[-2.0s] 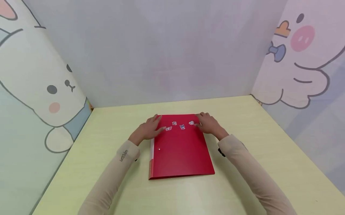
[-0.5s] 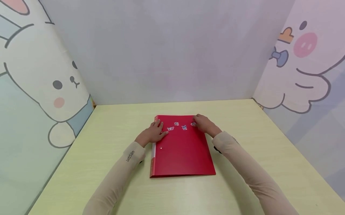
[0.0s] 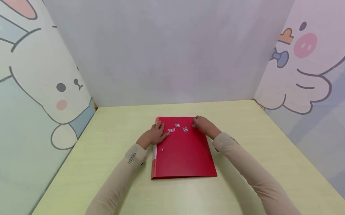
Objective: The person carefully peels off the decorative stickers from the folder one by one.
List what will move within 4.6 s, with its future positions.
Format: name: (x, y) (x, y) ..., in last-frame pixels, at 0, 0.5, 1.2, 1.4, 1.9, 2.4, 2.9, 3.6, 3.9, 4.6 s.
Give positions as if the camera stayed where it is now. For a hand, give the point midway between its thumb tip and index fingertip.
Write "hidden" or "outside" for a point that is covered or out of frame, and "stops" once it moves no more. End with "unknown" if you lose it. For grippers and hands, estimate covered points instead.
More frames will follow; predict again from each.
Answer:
right hand: (195, 127) (194, 128) (196, 130) (197, 131) (196, 129) (196, 129) (196, 129) (195, 126) (197, 125) (214, 122)

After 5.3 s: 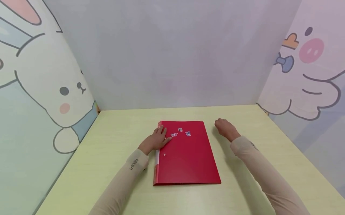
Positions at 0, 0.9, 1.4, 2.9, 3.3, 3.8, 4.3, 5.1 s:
right hand: (222, 129) (219, 127) (219, 129) (199, 128) (194, 130) (191, 131) (189, 134) (188, 135)

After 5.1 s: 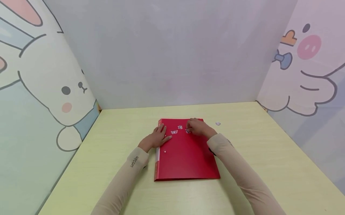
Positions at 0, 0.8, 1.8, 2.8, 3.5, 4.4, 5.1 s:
blue cartoon sticker: (188, 131) (188, 131) (189, 131) (189, 130) (191, 128) (205, 124) (213, 126)
right hand: (188, 132) (187, 133) (189, 133) (190, 131) (192, 128) (206, 124) (216, 125)

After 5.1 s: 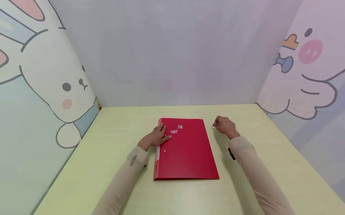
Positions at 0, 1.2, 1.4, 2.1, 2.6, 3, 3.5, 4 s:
blue cartoon sticker: (213, 127) (224, 129) (224, 128) (224, 129) (223, 130) (223, 130) (223, 130) hidden
right hand: (217, 126) (226, 130) (227, 129) (227, 128) (228, 130) (227, 129) (226, 128) (220, 125)

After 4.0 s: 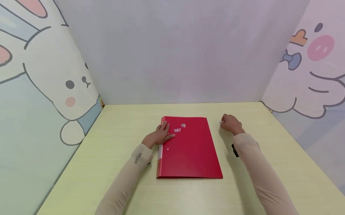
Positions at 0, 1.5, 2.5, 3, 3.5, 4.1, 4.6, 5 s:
right hand: (224, 123) (197, 122) (187, 126) stops

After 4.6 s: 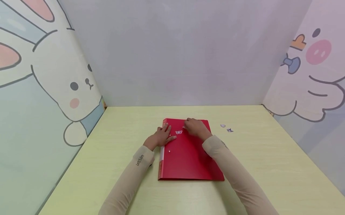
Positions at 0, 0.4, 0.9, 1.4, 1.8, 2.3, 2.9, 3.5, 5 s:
squarish white cartoon sticker: (184, 127) (185, 127) (187, 126) (189, 125) (194, 124) (205, 124) hidden hidden hidden
right hand: (186, 130) (186, 130) (188, 129) (191, 127) (196, 124) (209, 125) (219, 131) (223, 134) (221, 134)

